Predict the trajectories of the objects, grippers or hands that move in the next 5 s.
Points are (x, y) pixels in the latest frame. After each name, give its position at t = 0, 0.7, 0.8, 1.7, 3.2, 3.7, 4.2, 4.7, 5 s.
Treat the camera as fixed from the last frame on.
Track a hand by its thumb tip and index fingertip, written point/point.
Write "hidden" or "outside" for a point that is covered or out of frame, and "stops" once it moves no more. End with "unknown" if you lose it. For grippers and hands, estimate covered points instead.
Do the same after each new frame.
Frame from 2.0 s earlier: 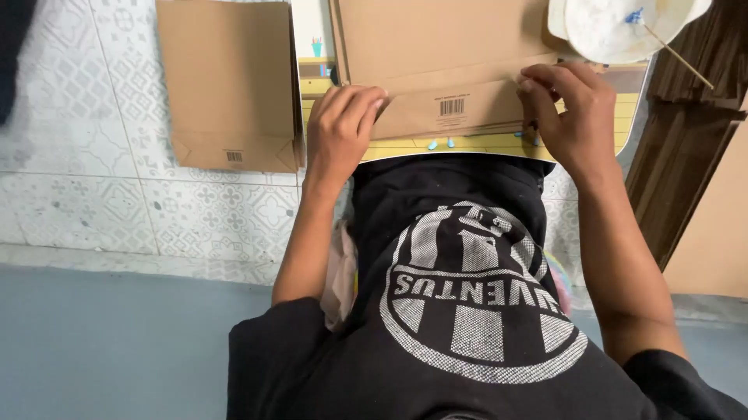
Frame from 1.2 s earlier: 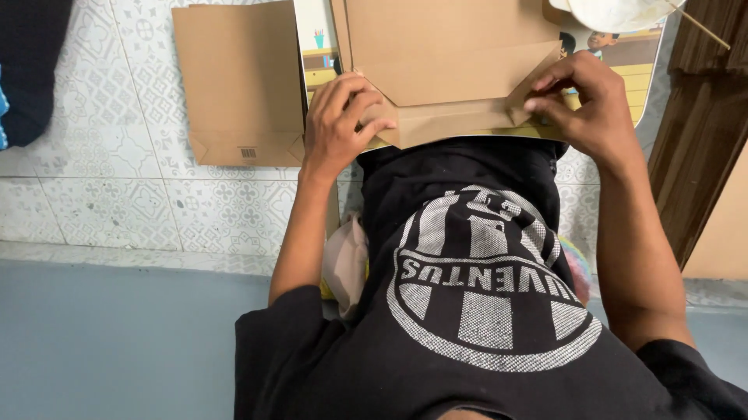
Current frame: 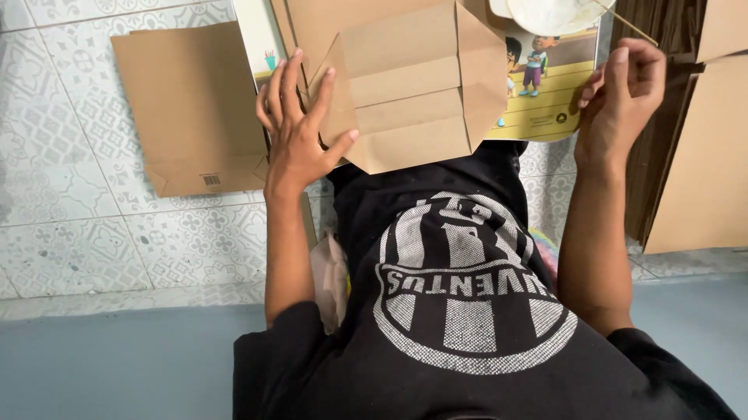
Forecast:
brown paper bag: (400, 72) (405, 73) (405, 71) (407, 70) (406, 66) (409, 62) (405, 54) (403, 58) (406, 61)
wooden glue stick with blue tip: (623, 20) (602, 12) (611, 11) (623, 21) (355, 93) (359, 85) (362, 71) (371, 58) (364, 86)
left hand: (357, 134)/(333, 69) (347, 110)/(328, 70) (343, 107)/(328, 71) (345, 103)/(323, 78) (360, 98)/(329, 75) stops
right hand: (623, 50)/(625, 48) (608, 15)/(597, 8) (618, 17)/(608, 9) (659, 29)/(643, 27) (372, 110)/(360, 105) (379, 101)/(364, 95) (381, 85)/(363, 79) (386, 71)/(370, 66) (381, 101)/(366, 93)

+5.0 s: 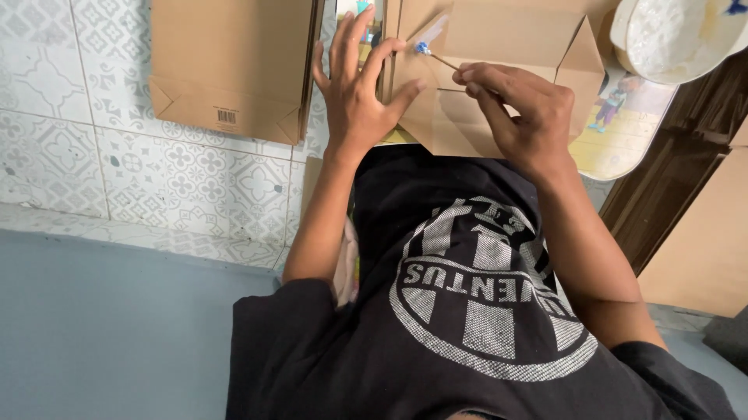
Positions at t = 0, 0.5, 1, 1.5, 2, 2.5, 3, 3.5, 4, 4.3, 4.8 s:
brown paper bag: (493, 56) (490, 62) (482, 58) (481, 61) (482, 63) (482, 61) (481, 59) (479, 63) stops
wooden glue stick with blue tip: (458, 69) (640, 81) (614, 60) (617, 94) (600, 58) (612, 80) (614, 79) (610, 73) (606, 71) (616, 84) (606, 75)
left hand: (434, 83)/(404, 49) (416, 82)/(397, 53) (412, 83)/(397, 51) stops
right hand: (472, 89)/(464, 76) (666, 88)/(671, 87) (616, 61)/(624, 57) (636, 101)/(641, 96) (603, 62)/(610, 53) (620, 84)/(626, 81) (626, 82)/(630, 76) (623, 73)/(623, 72) (617, 76)/(620, 73) (629, 88)/(634, 85) (618, 73)/(624, 80)

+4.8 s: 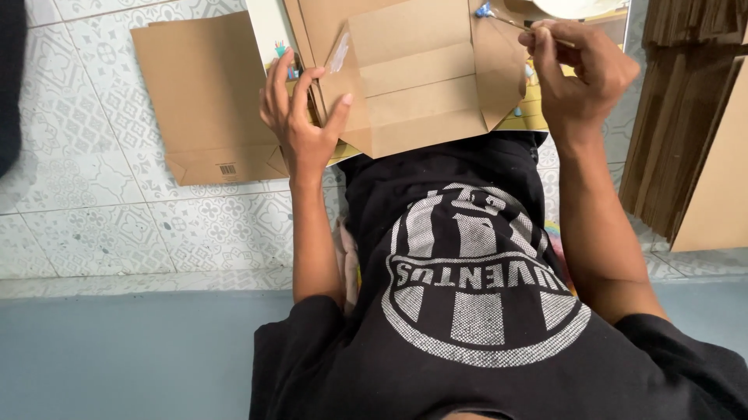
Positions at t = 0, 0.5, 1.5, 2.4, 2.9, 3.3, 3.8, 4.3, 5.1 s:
brown paper bag: (411, 58) (416, 60) (418, 57) (419, 59) (419, 66) (413, 75) (424, 82) (426, 84) (413, 78)
wooden glue stick with blue tip: (529, 30) (538, 36) outside outside stops
left hand: (351, 98)/(326, 73) (352, 97)/(328, 74) (355, 94)/(326, 71) (354, 96)/(338, 79) (345, 98)/(343, 87) (340, 91)/(336, 88) (398, 67)/(386, 70) (386, 46)/(370, 88) (361, 91)/(345, 77)
right hand: (536, 26)/(543, 32) (548, 34)/(560, 46) outside (525, 60)/(530, 41) (346, 68)/(367, 80) (430, 20)/(451, 59) (450, 37)/(477, 60) (463, 38)/(488, 60) (699, 10)/outside

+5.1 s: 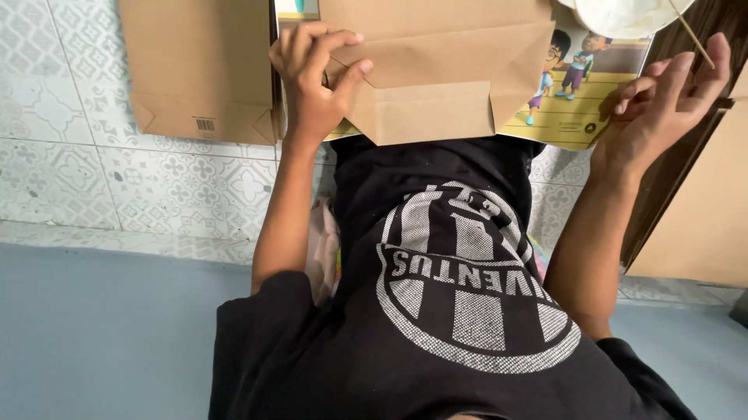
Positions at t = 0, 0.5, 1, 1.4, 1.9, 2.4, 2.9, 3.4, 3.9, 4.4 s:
brown paper bag: (430, 61) (418, 44) (424, 32) stops
wooden glue stick with blue tip: (690, 30) (682, 24) (675, 23) (695, 19) (680, 39) (482, 99) (488, 96) (508, 83) (457, 120) (524, 78)
left hand: (372, 61)/(359, 42) (396, 94)/(383, 45) (408, 79)/(382, 36) (403, 91)/(387, 40) stops
right hand: (689, 59)/(720, 37) (686, 39)/(689, 20) (677, 34)/(666, 24) (710, 37)/(698, 21) (692, 74)/(678, 55) (489, 109)/(483, 106) (489, 114)/(483, 105) (514, 96)/(509, 91) (463, 135)/(457, 127) (526, 98)/(522, 91)

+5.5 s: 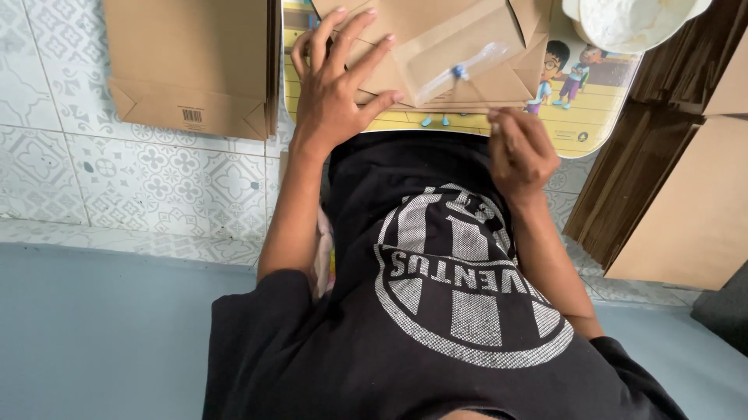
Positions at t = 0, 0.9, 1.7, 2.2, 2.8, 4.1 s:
wooden glue stick with blue tip: (486, 105) (516, 97) (471, 121) (529, 92) (539, 98) (651, 78)
left hand: (408, 94)/(394, 42) (405, 96)/(395, 43) (404, 98)/(394, 44) (406, 99)/(394, 44) (397, 97)/(390, 48) (368, 86)/(378, 45)
right hand: (498, 121)/(491, 113) (521, 113)/(519, 107) (470, 133)/(471, 128) (531, 101)/(533, 95) (546, 104)/(549, 98) (664, 75)/(646, 70)

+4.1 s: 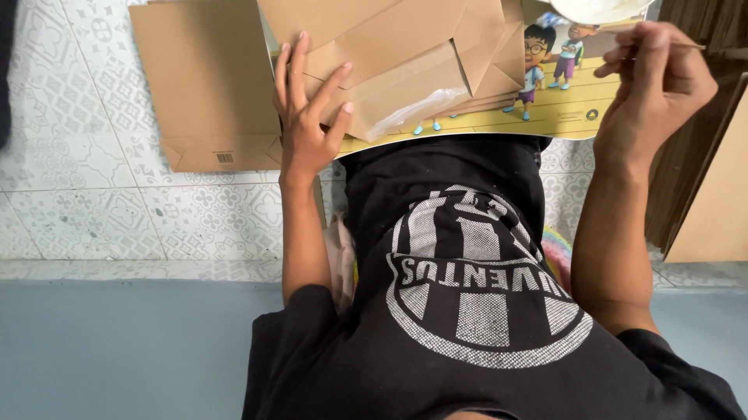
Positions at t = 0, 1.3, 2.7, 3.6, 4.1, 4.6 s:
brown paper bag: (388, 54) (383, 63) (383, 63) (383, 64) (382, 57) (316, 51)
wooden glue stick with blue tip: (645, 41) (534, 70) (549, 49) (544, 59) (537, 75) (499, 107)
left hand: (351, 108)/(352, 68) (351, 108)/(351, 70) (351, 110)/(351, 71) (351, 111)/(351, 72) (353, 113)/(349, 71) (376, 104)/(357, 61)
right hand: (657, 35)/(639, 32) (561, 53)/(550, 61) (570, 39)/(560, 39) (561, 53)/(549, 56) (554, 68)/(546, 70) (509, 111)/(507, 105)

